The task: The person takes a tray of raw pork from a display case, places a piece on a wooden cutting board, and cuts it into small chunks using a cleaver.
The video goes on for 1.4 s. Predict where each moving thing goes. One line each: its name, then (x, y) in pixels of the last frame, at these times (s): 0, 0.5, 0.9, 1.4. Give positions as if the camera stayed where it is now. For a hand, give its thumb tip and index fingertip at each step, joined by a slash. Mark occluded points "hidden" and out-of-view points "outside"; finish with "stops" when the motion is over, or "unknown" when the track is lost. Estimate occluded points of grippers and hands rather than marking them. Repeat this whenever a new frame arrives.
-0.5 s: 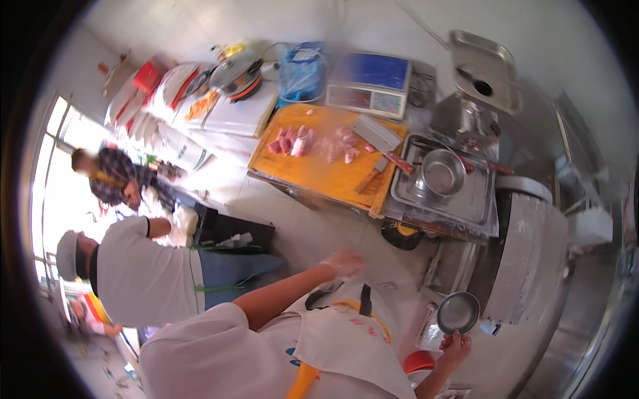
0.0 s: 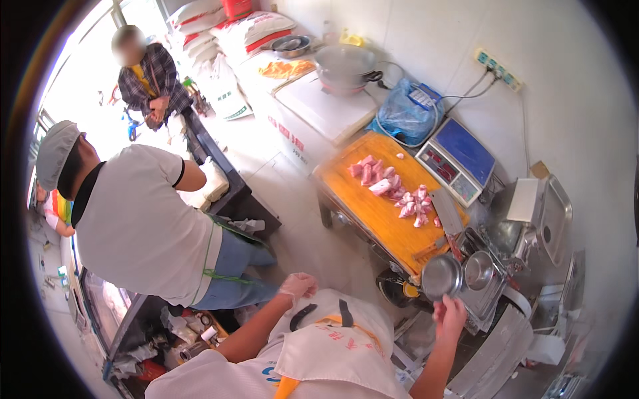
small shallow steel bowl: (441, 276) (365, 113) (364, 104) (357, 93)
left hand: (314, 279)/(316, 285) (292, 244)/(296, 246) (297, 201)/(302, 205) (328, 162)/(330, 163)
right hand: (447, 297)/(448, 302) (375, 126)/(376, 129) (376, 118)/(371, 124) (367, 193)/(366, 196)

